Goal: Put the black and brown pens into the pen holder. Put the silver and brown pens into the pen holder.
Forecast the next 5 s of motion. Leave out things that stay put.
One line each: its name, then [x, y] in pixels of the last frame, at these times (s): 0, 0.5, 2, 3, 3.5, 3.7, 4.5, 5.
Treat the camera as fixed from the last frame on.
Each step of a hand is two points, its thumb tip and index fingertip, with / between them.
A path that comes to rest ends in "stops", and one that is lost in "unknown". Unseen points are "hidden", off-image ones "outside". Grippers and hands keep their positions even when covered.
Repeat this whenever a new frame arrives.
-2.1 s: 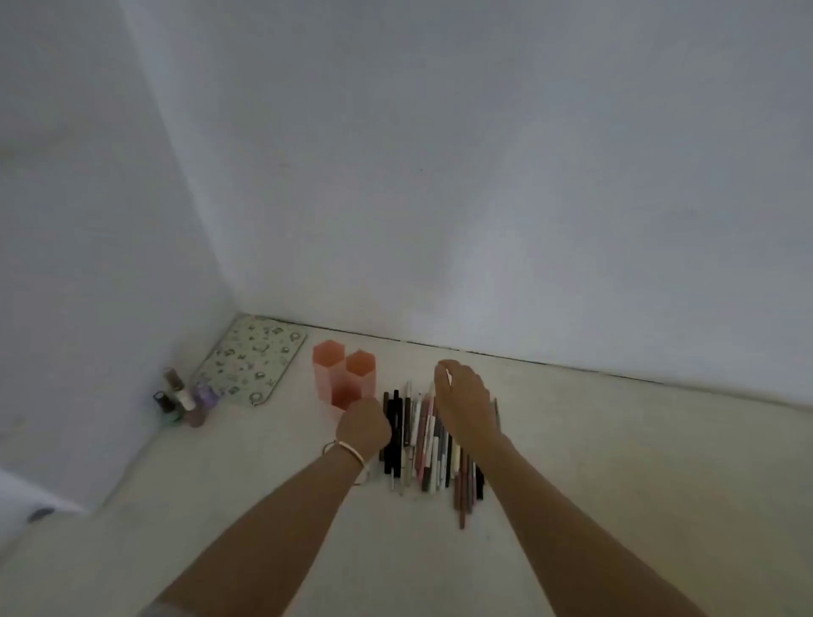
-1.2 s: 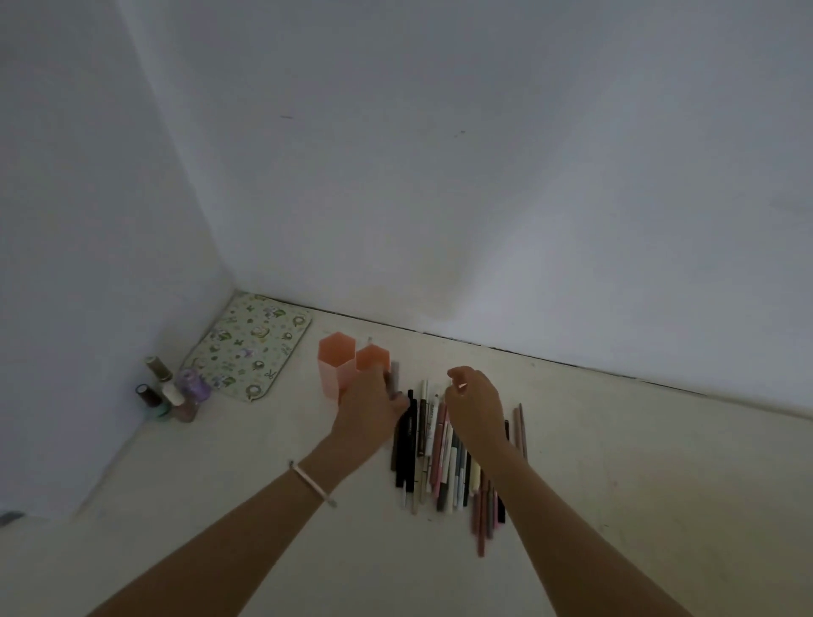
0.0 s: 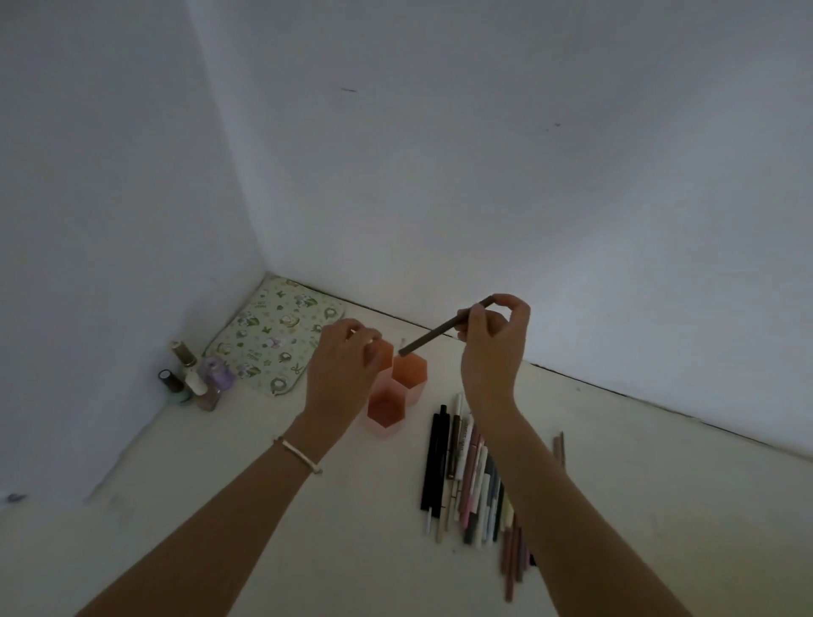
light gray pen: [360, 333] [376, 348] [376, 348] [376, 348] [376, 348] [376, 348] hidden hidden
black pen: [431, 462] [431, 462] [342, 315] [360, 356] stops
black pen: [440, 454] [440, 454] [432, 444] [396, 339] [391, 357] stops
slim silver pen: hidden hidden hidden hidden hidden hidden [407, 359] [347, 309]
brown pen with metallic ends: [453, 445] [453, 445] [453, 445] [453, 445] [453, 445] [453, 445] [443, 450] [474, 316]
left hand: [377, 342]/[376, 337] [388, 376]/[397, 387] [341, 303]/[347, 304] [321, 321]/[328, 293] [453, 426]/[449, 427] [447, 433]/[436, 427] [404, 319]/[400, 315] [331, 286]/[317, 253]
right hand: [482, 311]/[491, 300] [411, 337]/[415, 318] [433, 400]/[443, 416] [403, 325]/[401, 320] [507, 360]/[498, 336] [529, 379]/[517, 362] [453, 398]/[462, 400] [503, 289]/[505, 279]

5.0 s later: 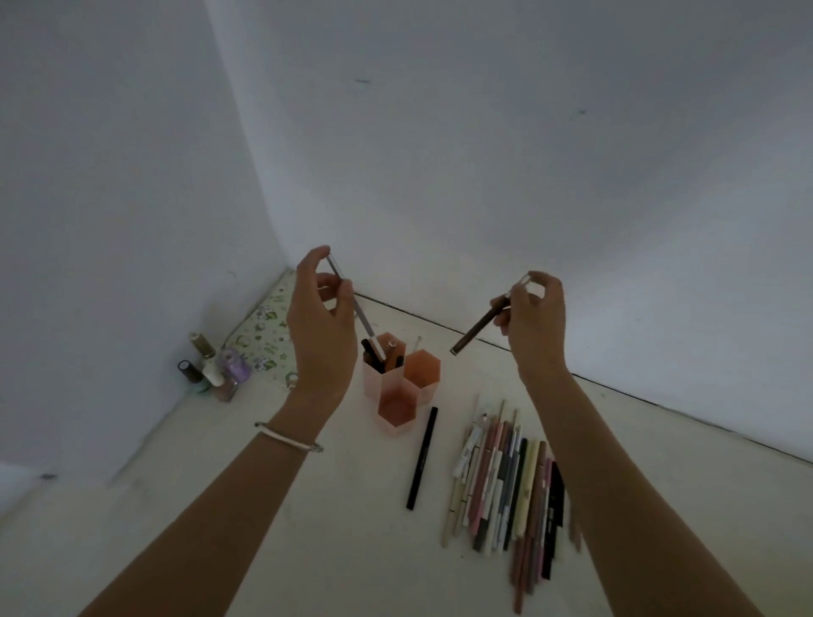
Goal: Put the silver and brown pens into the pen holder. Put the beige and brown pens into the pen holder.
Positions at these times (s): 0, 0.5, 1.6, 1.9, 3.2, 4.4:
slim silver pen: [356, 307] [371, 355] hidden hidden hidden hidden
brown pen with metallic ends: [489, 315] [420, 319] [392, 358] [392, 358] hidden hidden
long black pen: [422, 458] [422, 458] [470, 402] [482, 378] [390, 346] [390, 346]
white makeup pen: [467, 448] [467, 448] [467, 448] [476, 461] [409, 352] hidden
slim beige pen: [452, 505] [452, 505] [452, 505] [452, 505] [452, 505] [465, 412]
left hand: [342, 282]/[327, 249] [326, 309]/[341, 304] [472, 429]/[467, 386] [489, 381]/[482, 313] [335, 330]/[347, 296] [472, 385]/[468, 375]
right hand: [521, 289]/[523, 278] [445, 303]/[451, 290] [562, 399]/[552, 385] [479, 403]/[490, 398] [402, 354]/[401, 346] [498, 397]/[495, 386]

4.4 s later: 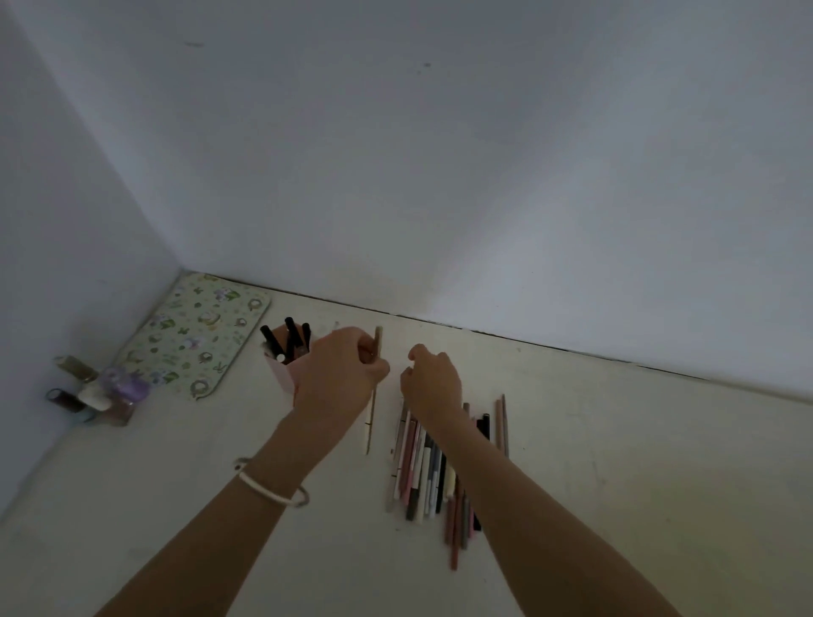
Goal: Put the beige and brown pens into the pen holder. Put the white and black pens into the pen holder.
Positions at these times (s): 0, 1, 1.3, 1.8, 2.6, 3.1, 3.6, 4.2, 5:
slim beige pen: [373, 388] [267, 351] hidden hidden hidden hidden hidden hidden hidden
slim white pen: [405, 413] [310, 314] hidden hidden hidden hidden hidden hidden hidden
beige pen with gold bands: [396, 468] [396, 468] [396, 468] [393, 483] [390, 376] [329, 327] [253, 296] [263, 343] hidden
reddish brown pen: [409, 452] [409, 452] [409, 452] [409, 452] [409, 452] [381, 449] [360, 281] [263, 336] hidden
thin white pen: hidden hidden hidden hidden hidden [334, 439] [334, 439] [334, 439] [322, 463]
left hand: [379, 360]/[375, 351] [215, 316]/[216, 295] [230, 312]/[238, 282] [399, 421]/[391, 423] [393, 391]/[381, 382] [336, 320]/[310, 259] [260, 296]/[237, 253] [183, 307]/[183, 278] [357, 426]/[359, 383]
right hand: [416, 368]/[414, 359] [325, 292]/[327, 270] [332, 336]/[313, 311] [496, 350]/[484, 318] [443, 406]/[437, 404] [387, 402]/[392, 404] [408, 263]/[428, 234] [298, 333]/[293, 319] [478, 373]/[463, 344]

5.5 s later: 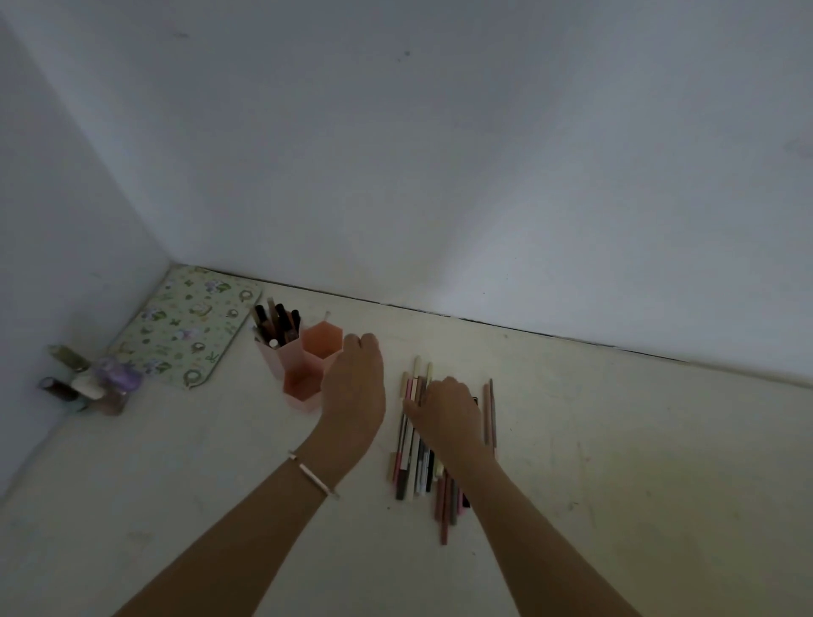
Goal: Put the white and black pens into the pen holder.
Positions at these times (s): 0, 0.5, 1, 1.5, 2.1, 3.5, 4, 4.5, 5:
thin white pen: [315, 385] [315, 294] hidden hidden hidden hidden hidden hidden hidden
white pen with dark cap: [406, 452] [394, 392] [351, 287] [279, 322] hidden hidden hidden hidden hidden
peach beige pen: [398, 426] [398, 426] [398, 426] [398, 426] [398, 426] [362, 350] [270, 303] [246, 298] hidden
pink and silver pen: hidden [398, 442] [398, 442] [398, 442] [398, 442] [399, 450] [392, 330] [365, 299] [348, 296]
left hand: [368, 368]/[371, 346] [318, 295]/[315, 273] [262, 314]/[262, 304] [189, 322]/[201, 292] [389, 401]/[385, 397] [367, 339]/[368, 353] [282, 294]/[252, 256] [253, 284]/[222, 241] [270, 317]/[264, 285]
right hand: [410, 398]/[426, 413] [414, 348]/[419, 366] [387, 266]/[389, 255] [288, 306]/[285, 301] [460, 320]/[445, 294] [413, 389]/[409, 394] [408, 303]/[408, 311] [388, 278]/[411, 242] [375, 282]/[397, 248]

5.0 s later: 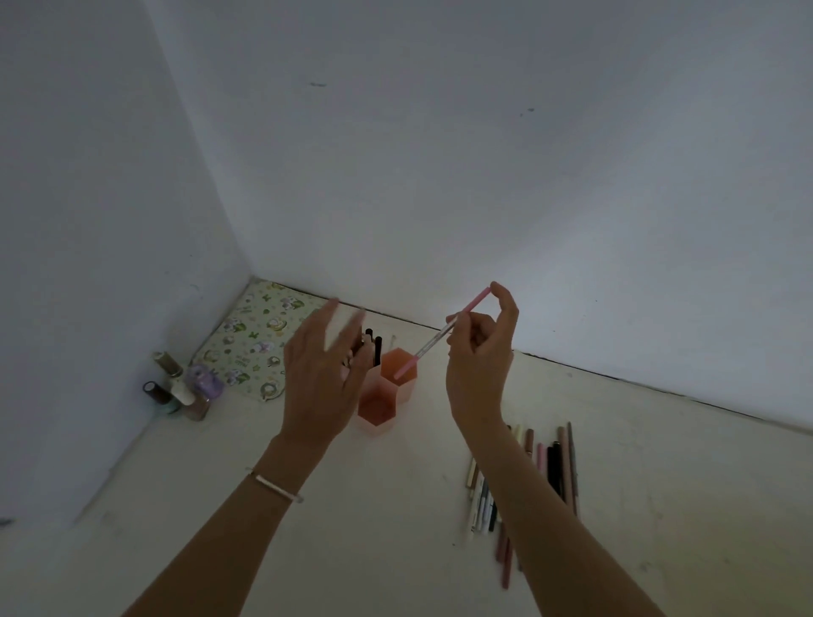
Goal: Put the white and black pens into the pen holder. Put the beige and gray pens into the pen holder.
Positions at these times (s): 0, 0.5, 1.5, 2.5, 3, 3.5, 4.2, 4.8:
pink and silver pen: [443, 332] [392, 319] [359, 362] stops
beige pen with gold trim: [473, 472] [473, 472] [520, 418] [453, 299] [376, 329] hidden hidden hidden
slim gray pen: [573, 461] [573, 461] [573, 461] [564, 391] [456, 324] [389, 339] hidden hidden
brown pen: hidden hidden hidden [496, 451] [496, 451] [496, 451] [496, 451] [510, 437]
left hand: [362, 344]/[356, 312] [287, 334]/[275, 300] [486, 439]/[474, 442] [401, 317]/[394, 308] [354, 334]/[350, 303] [300, 335]/[300, 301] [470, 407]/[475, 396] [487, 450]/[482, 464]
right hand: [465, 318]/[490, 287] [390, 330]/[385, 300] [621, 426]/[614, 400] [568, 355]/[565, 351] [482, 293]/[498, 273] [390, 340]/[385, 321] [549, 344]/[539, 304] [612, 439]/[602, 411]

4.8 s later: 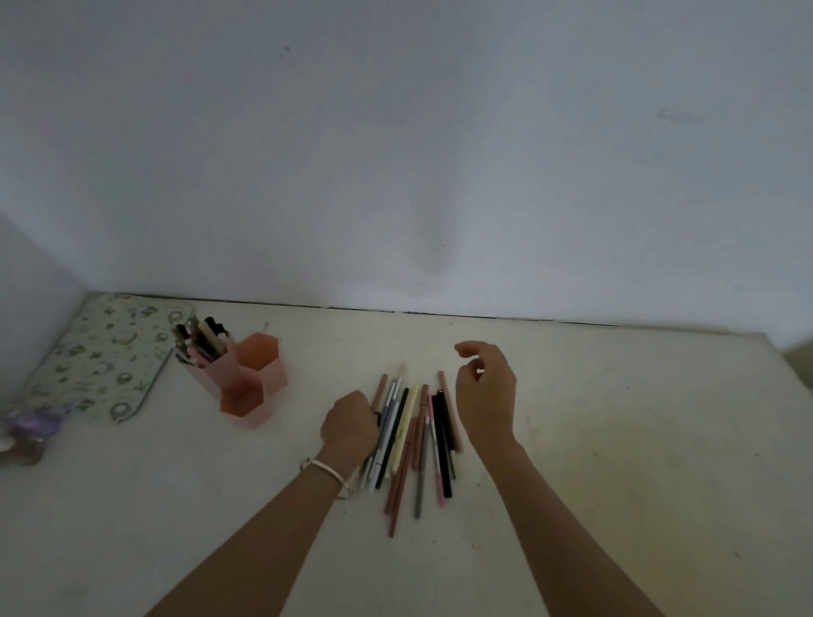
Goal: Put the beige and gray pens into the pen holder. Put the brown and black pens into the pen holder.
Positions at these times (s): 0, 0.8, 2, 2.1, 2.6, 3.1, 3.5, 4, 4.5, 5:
brown pen: [379, 394] [215, 329] hidden hidden hidden hidden hidden hidden hidden hidden
pinkish brown pen: [450, 410] [445, 373] [204, 335] hidden hidden hidden hidden hidden hidden hidden
white pen with dark gray cap: [343, 447] [343, 447] [343, 447] [343, 447] [343, 447] [356, 411] [337, 356] [167, 328] [179, 333] hidden
black pen with gold cap: [448, 433] [448, 433] [448, 433] [448, 433] [448, 433] [448, 433] [443, 418] [348, 307] [294, 296] [210, 313]
thin lilac brush: hidden [367, 426] [367, 426] [367, 426] [367, 426] [368, 376] [308, 415] stops
left hand: [372, 413]/[367, 427] [253, 337]/[186, 273] [74, 342]/[50, 303] [113, 338]/[99, 296] [346, 386]/[340, 377] [363, 421]/[349, 407] [345, 358]/[330, 316] [178, 319]/[143, 280] [192, 339]/[195, 328] [62, 348]/[33, 310]
right hand: [472, 373]/[457, 349] [442, 335]/[447, 347] [231, 342]/[212, 327] [247, 348]/[216, 332] [419, 303]/[392, 280] [473, 378]/[458, 366] [448, 413]/[451, 411] [354, 287]/[358, 288] [309, 279]/[322, 246] [226, 309]/[226, 274]

